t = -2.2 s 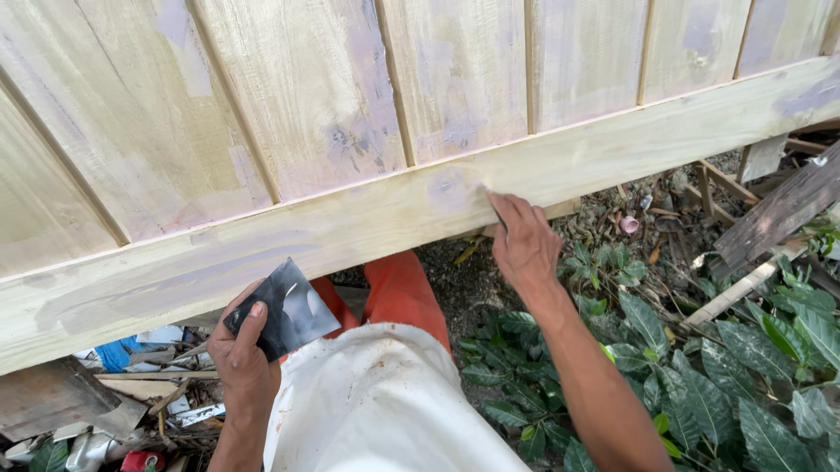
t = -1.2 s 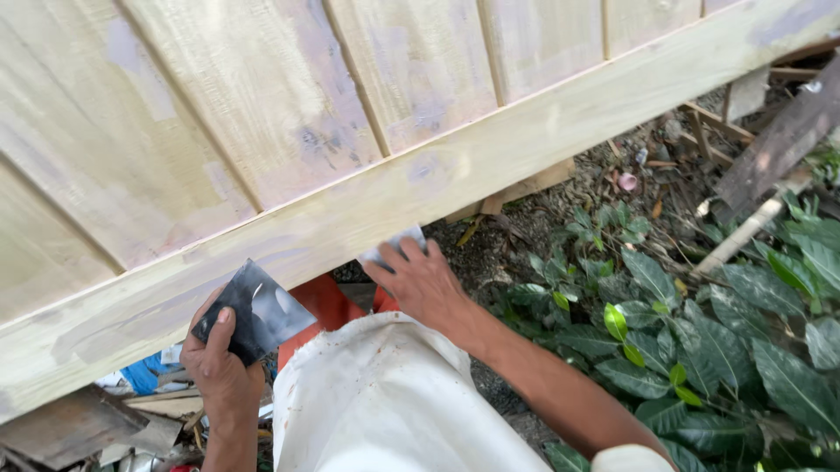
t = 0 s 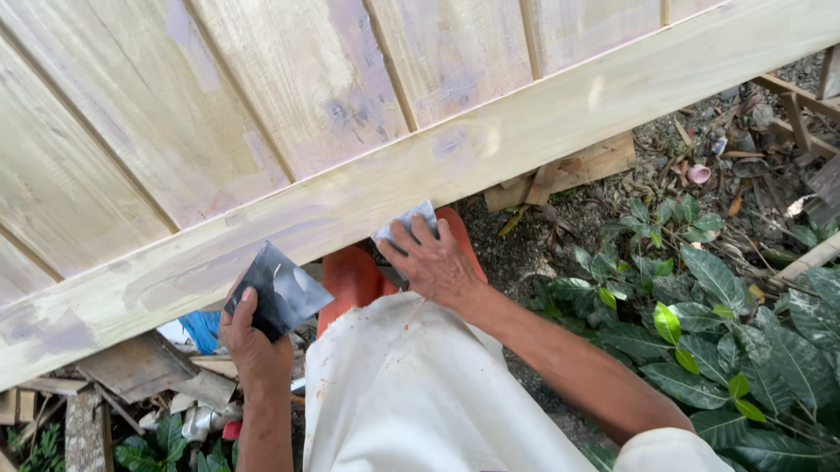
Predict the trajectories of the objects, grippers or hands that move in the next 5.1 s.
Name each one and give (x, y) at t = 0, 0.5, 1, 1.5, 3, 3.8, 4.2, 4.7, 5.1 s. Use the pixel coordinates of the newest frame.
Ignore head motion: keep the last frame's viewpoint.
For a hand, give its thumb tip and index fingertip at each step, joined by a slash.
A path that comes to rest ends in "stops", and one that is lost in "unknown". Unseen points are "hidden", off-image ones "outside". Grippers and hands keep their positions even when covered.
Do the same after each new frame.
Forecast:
metal putty scraper with black grip: (280, 291) (286, 299) (397, 259) (537, 228) (399, 275) (391, 286) (398, 284) (395, 285) (385, 286)
putty-smeared metal scraper: (407, 231) (410, 228) (449, 272) (605, 215) (560, 184) (604, 199) (496, 208) (569, 189) (628, 167)
left hand: (249, 297)/(251, 275) (266, 294)/(264, 270) (386, 246)/(391, 227) (535, 221)/(537, 199) (382, 273)/(377, 253) (373, 281)/(368, 260) (379, 280)/(376, 259) (378, 280)/(374, 256) (365, 285)/(360, 260)
right hand: (405, 256)/(384, 235) (397, 249)/(381, 220) (458, 292)/(444, 266) (606, 249)/(590, 218) (562, 210)/(537, 193) (591, 215)/(589, 188) (503, 234)/(498, 195) (566, 219)/(546, 188) (632, 194)/(602, 171)

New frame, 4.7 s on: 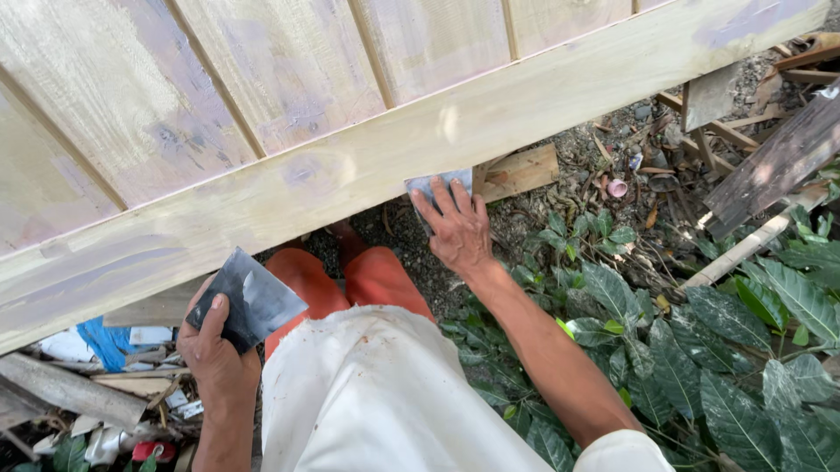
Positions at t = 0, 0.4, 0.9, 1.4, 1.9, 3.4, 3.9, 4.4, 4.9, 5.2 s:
metal putty scraper with black grip: (248, 300) (238, 303) (248, 304) (244, 308) (253, 302) (425, 220) (521, 223) (462, 237) (456, 243) (450, 242)
putty-smeared metal scraper: (440, 193) (488, 169) (379, 175) (430, 197) (436, 185) (528, 259) (589, 237) (607, 160) (575, 117) (582, 117)
left hand: (222, 296)/(224, 271) (210, 303)/(209, 277) (221, 303)/(220, 276) (216, 308)/(216, 282) (226, 299)/(227, 276) (421, 215)/(420, 192) (525, 207)/(516, 190) (445, 234)/(436, 216) (439, 240)/(435, 224) (435, 236)/(430, 220)
right hand: (442, 223)/(416, 192) (498, 194)/(464, 173) (369, 202)/(380, 163) (429, 219)/(408, 199) (443, 210)/(415, 183) (531, 277)/(530, 252) (589, 267)/(572, 237) (608, 191)/(585, 167) (573, 158)/(550, 116) (582, 152)/(555, 118)

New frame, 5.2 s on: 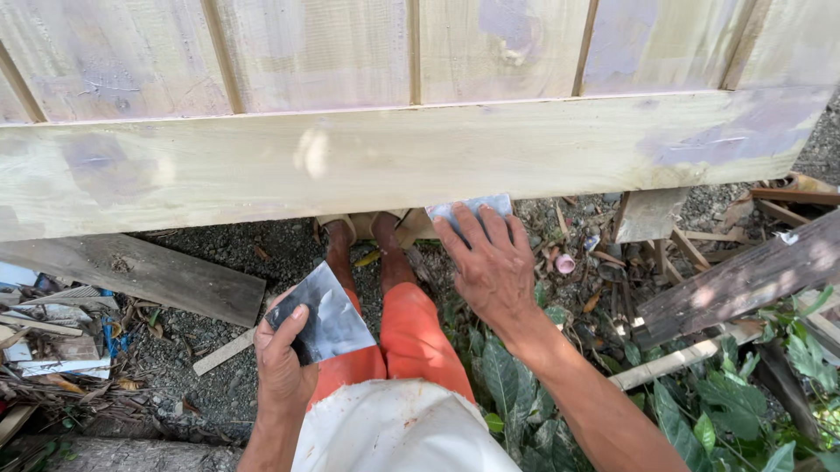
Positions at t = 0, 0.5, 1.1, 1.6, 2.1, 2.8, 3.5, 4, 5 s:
metal putty scraper with black grip: (320, 315) (323, 312) (342, 313) (309, 348) (282, 378) (229, 377) (502, 274) (678, 248) (500, 294)
putty-smeared metal scraper: (470, 218) (485, 213) (472, 217) (329, 238) (301, 241) (426, 269) (566, 300) (726, 261) (697, 222)
left hand: (302, 308)/(306, 287) (302, 309)/(307, 286) (327, 305)/(331, 285) (293, 343)/(299, 316) (261, 374)/(263, 362) (204, 375)/(205, 365) (495, 265)/(491, 242) (683, 244)/(676, 224) (486, 288)/(482, 269)
right hand: (467, 252)/(439, 216) (480, 248)/(456, 215) (472, 256)/(443, 217) (318, 275)/(294, 242) (283, 272)/(267, 234) (203, 244)/(192, 214) (580, 324)/(571, 293) (732, 310)/(719, 270) (699, 261)/(675, 230)

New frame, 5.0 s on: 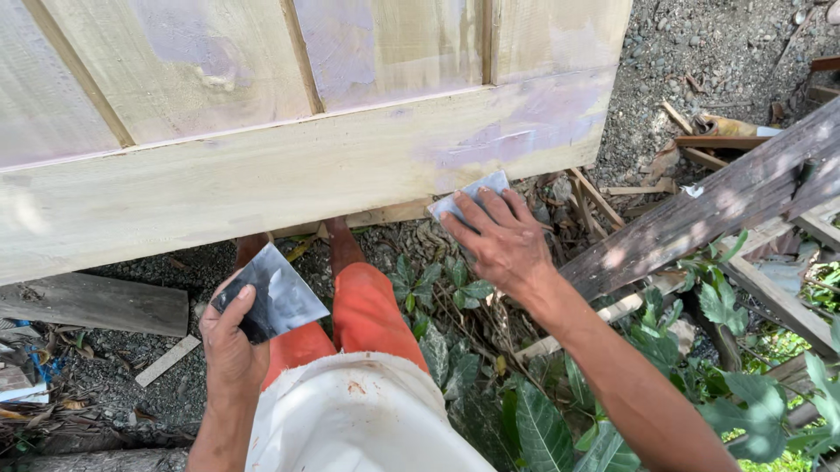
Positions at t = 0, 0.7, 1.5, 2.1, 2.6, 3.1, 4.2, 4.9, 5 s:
metal putty scraper with black grip: (272, 294) (258, 316) (250, 322) (243, 319) (247, 321) (301, 283) (226, 226) (170, 265) (164, 268)
putty-smeared metal scraper: (471, 203) (498, 180) (449, 183) (458, 176) (415, 183) (334, 249) (379, 166) (356, 127) (349, 131)
left hand: (247, 290)/(249, 269) (235, 312)/(239, 298) (229, 314)/(234, 300) (217, 317)/(222, 305) (221, 313)/(228, 299) (283, 277)/(291, 264) (199, 222)/(201, 198) (143, 262)/(152, 239) (135, 260)/(145, 237)
right hand: (481, 244)/(443, 214) (507, 229)/(471, 185) (462, 223)/(422, 192) (465, 215)/(430, 174) (425, 212)/(392, 177) (347, 268)/(330, 239) (397, 198)/(356, 160) (369, 162)/(338, 120) (356, 166)/(319, 127)

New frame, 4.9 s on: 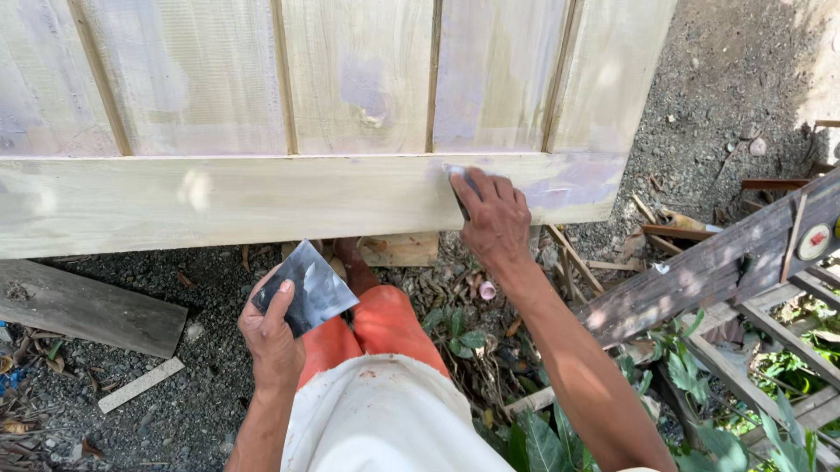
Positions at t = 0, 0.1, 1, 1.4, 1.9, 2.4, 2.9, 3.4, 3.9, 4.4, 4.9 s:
metal putty scraper with black grip: (304, 290) (298, 292) (267, 302) (277, 297) (271, 297) (249, 342) (367, 283) (473, 292) (515, 301) (449, 337) (384, 353)
putty-smeared metal scraper: (470, 184) (462, 186) (372, 173) (438, 159) (431, 164) (404, 164) (412, 292) (554, 292) (560, 305) (549, 273) (508, 269)
left hand: (286, 286)/(289, 265) (279, 283)/(282, 263) (248, 297)/(249, 278) (254, 291)/(257, 271) (249, 292)/(252, 272) (223, 337)/(228, 321) (359, 276)/(362, 262) (464, 299)/(456, 277) (514, 305)/(509, 291) (438, 340)/(439, 327) (367, 361)/(378, 357)
right hand: (475, 213)/(457, 177) (462, 215)/(439, 181) (386, 192)/(374, 158) (431, 180)/(415, 149) (429, 191)/(409, 162) (402, 180)/(400, 153) (409, 304)/(405, 274) (556, 299)/(550, 274) (562, 308)/(554, 285) (566, 287)/(548, 265) (512, 292)/(485, 271)

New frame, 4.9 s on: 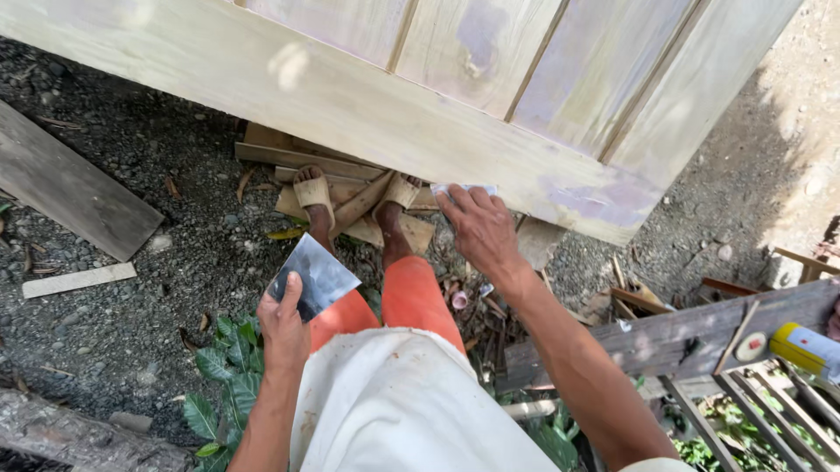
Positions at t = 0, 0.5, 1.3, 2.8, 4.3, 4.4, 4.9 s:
metal putty scraper with black grip: (312, 277) (299, 299) (293, 297) (524, 178) (483, 214) stops
putty-smeared metal scraper: (463, 198) (425, 198) (397, 174) (575, 214) (613, 119) (604, 125) (614, 121)
left hand: (290, 280)/(304, 282) (279, 290)/(291, 281) (272, 292)/(282, 283) (521, 183)/(511, 167) (479, 208)/(477, 212) (472, 209)/(470, 222) (477, 202)/(478, 207)
right hand: (463, 226)/(440, 196) (441, 220)/(418, 184) (389, 195)/(372, 161) (575, 216)/(571, 193) (594, 142)/(591, 108) (593, 146)/(587, 113) (603, 139)/(596, 107)

